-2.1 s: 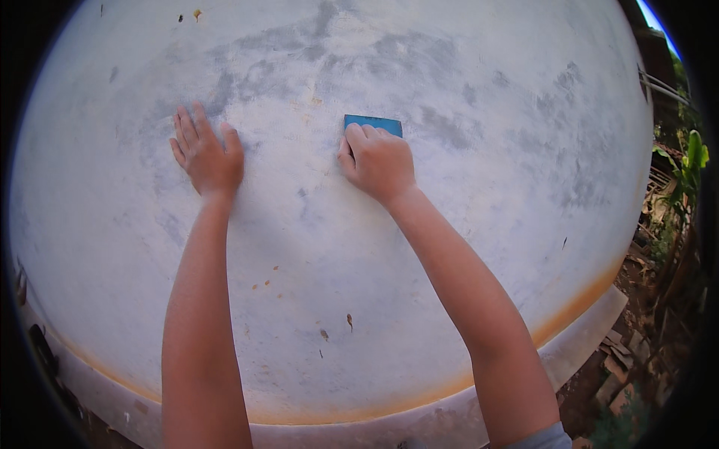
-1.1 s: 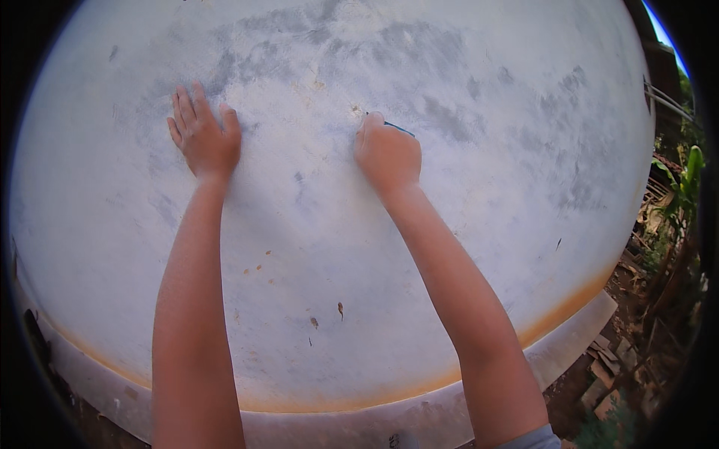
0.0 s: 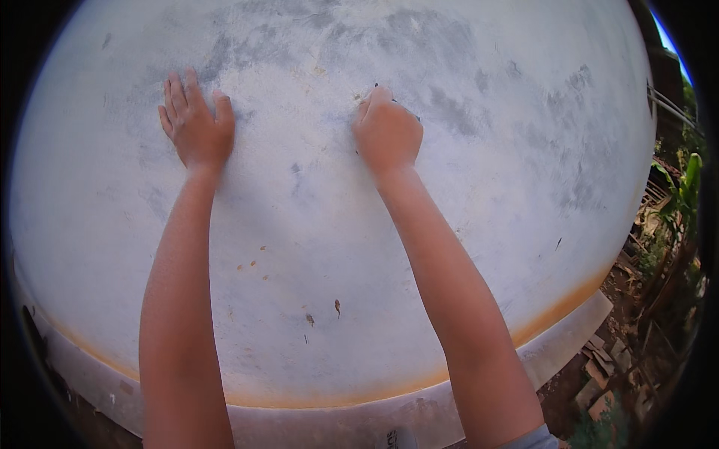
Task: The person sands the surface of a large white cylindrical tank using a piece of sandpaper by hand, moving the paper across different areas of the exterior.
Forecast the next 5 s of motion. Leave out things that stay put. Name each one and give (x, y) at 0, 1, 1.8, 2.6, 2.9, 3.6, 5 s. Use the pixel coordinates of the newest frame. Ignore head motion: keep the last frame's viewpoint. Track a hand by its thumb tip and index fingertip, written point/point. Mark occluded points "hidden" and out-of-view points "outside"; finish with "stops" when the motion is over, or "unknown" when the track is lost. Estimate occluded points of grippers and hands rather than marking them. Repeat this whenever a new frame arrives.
blue-backed sandpaper sheet: (395, 103) hidden (401, 66) (390, 111) (387, 126) (376, 198) (400, 82)
right hand: (368, 100)/(375, 113) (379, 27)/(392, 63) (373, 50)/(376, 77) (360, 100)/(368, 124) (357, 117)/(368, 142) (349, 204)/(364, 220) (366, 73)/(374, 96)

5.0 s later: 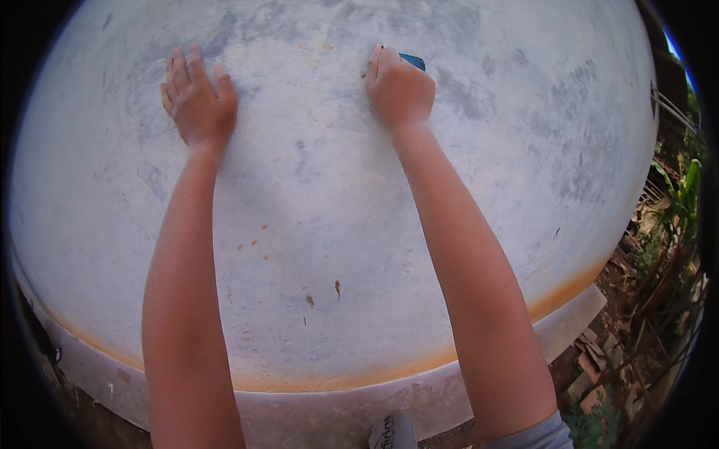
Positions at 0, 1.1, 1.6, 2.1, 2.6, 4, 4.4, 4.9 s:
blue-backed sandpaper sheet: (408, 63) (399, 111) (390, 139) (384, 187) (429, 21) (390, 113) (384, 145) (370, 329)
right hand: (374, 53)/(381, 76) (369, 99)/(372, 124) (359, 137)/(369, 159) (360, 193)/(374, 211) (392, 14)/(403, 33) (350, 108)/(361, 128) (344, 144)/(357, 162) (364, 325)/(359, 334)

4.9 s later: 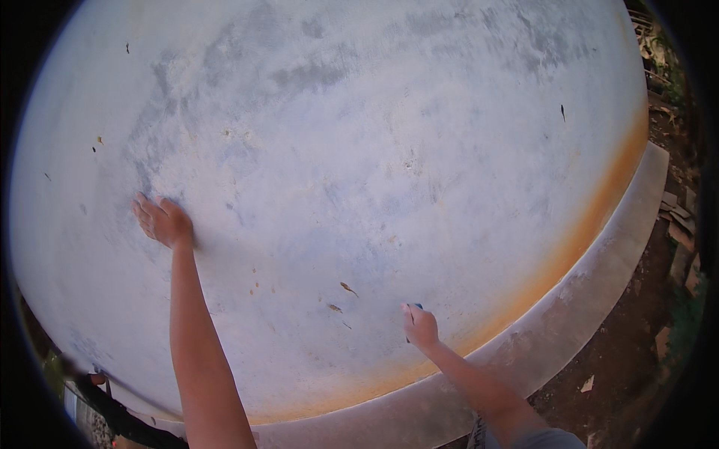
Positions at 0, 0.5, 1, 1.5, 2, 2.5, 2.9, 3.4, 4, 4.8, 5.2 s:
blue-backed sandpaper sheet: (413, 309) hidden hidden hidden (438, 425) (439, 430) (473, 424) (458, 430) (458, 403) (477, 402) (496, 395)
right hand: (404, 308)/(406, 317) (420, 413)/(420, 422) (424, 415)/(422, 426) (423, 415)/(423, 419) (433, 420)/(434, 418) (434, 422)/(433, 422) (475, 414)/(469, 413) (461, 422)/(455, 417) (465, 406)/(459, 395) (479, 401)/(474, 392) (500, 394)/(495, 384)

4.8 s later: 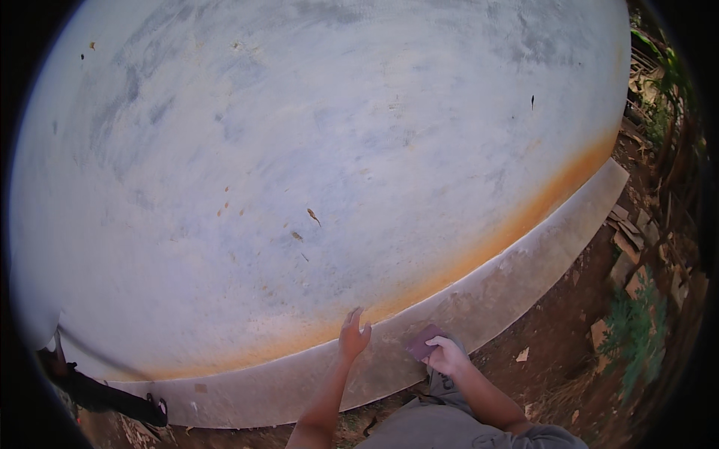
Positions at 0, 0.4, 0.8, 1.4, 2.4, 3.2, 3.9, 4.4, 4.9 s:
blue-backed sandpaper sheet: (427, 343) (445, 337) (475, 309) (522, 235) (596, 187) (610, 127) (612, 117) (610, 94) (609, 75)
left hand: (368, 324)/(361, 308) (356, 194)/(345, 164) (408, 352)/(410, 335) (452, 283)/(446, 286) (558, 162)/(558, 163) (595, 91)/(596, 89) (602, 83)/(602, 82) (602, 85)/(602, 78) (596, 77)/(595, 65)
right hand: (429, 343)/(424, 334) (450, 337)/(444, 327) (472, 307)/(467, 297) (524, 231)/(519, 228) (599, 182)/(597, 184) (608, 122)/(606, 124) (612, 114)/(609, 116) (608, 91)/(608, 92) (607, 77)/(607, 70)

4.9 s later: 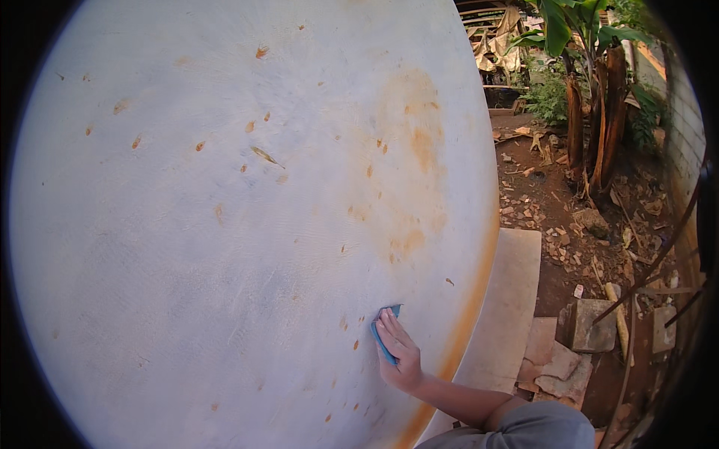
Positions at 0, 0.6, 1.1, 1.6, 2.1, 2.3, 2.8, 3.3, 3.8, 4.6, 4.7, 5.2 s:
blue-backed sandpaper sheet: (385, 331) (392, 295) (395, 291) (394, 304) (364, 333) (363, 329) (349, 316) (346, 315) (344, 327) (350, 376) (357, 331) (359, 305)
right hand: (382, 341)/(373, 318) (381, 317)/(384, 291) (386, 313)/(390, 287) (384, 326)/(387, 298) (352, 357)/(348, 332) (354, 351)/(346, 328) (341, 342)/(330, 317) (340, 344)/(327, 319) (335, 360)/(322, 333) (342, 393)/(330, 373) (346, 366)/(336, 341) (359, 339)/(341, 308)

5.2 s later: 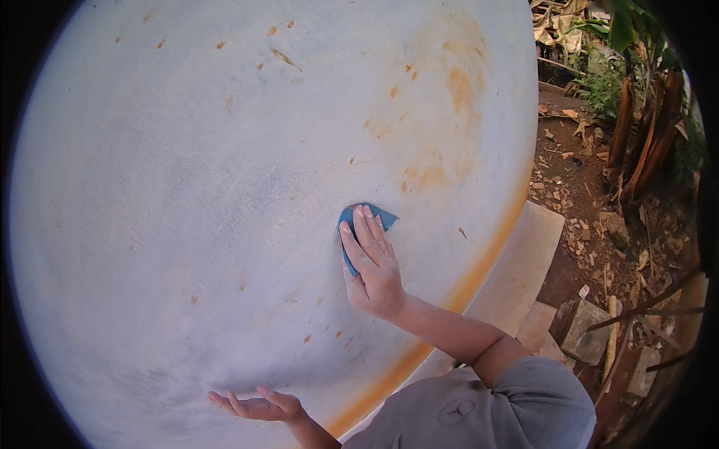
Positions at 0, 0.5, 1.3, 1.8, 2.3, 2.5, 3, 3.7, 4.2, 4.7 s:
blue-backed sandpaper sheet: (364, 230) (335, 271) (345, 285) (357, 253) (380, 217) (353, 270) (360, 274) (364, 247) (347, 256) (366, 232)
left hand: (255, 390)/(224, 390) (237, 340)/(208, 321) (198, 302)/(169, 278) (260, 289)/(228, 269) (268, 278)/(242, 250) (265, 280)/(240, 252) (268, 281)/(245, 254) (264, 291)/(248, 266) (262, 299)/(250, 275) (254, 313)/(253, 289)
right hand: (357, 266)/(345, 230) (349, 303)/(325, 278) (363, 311)/(336, 296) (372, 278)/(350, 260) (382, 250)/(370, 218) (353, 296)/(336, 275) (362, 298)/(345, 280) (372, 278)/(354, 261) (357, 293)/(343, 274) (350, 270)/(366, 269)

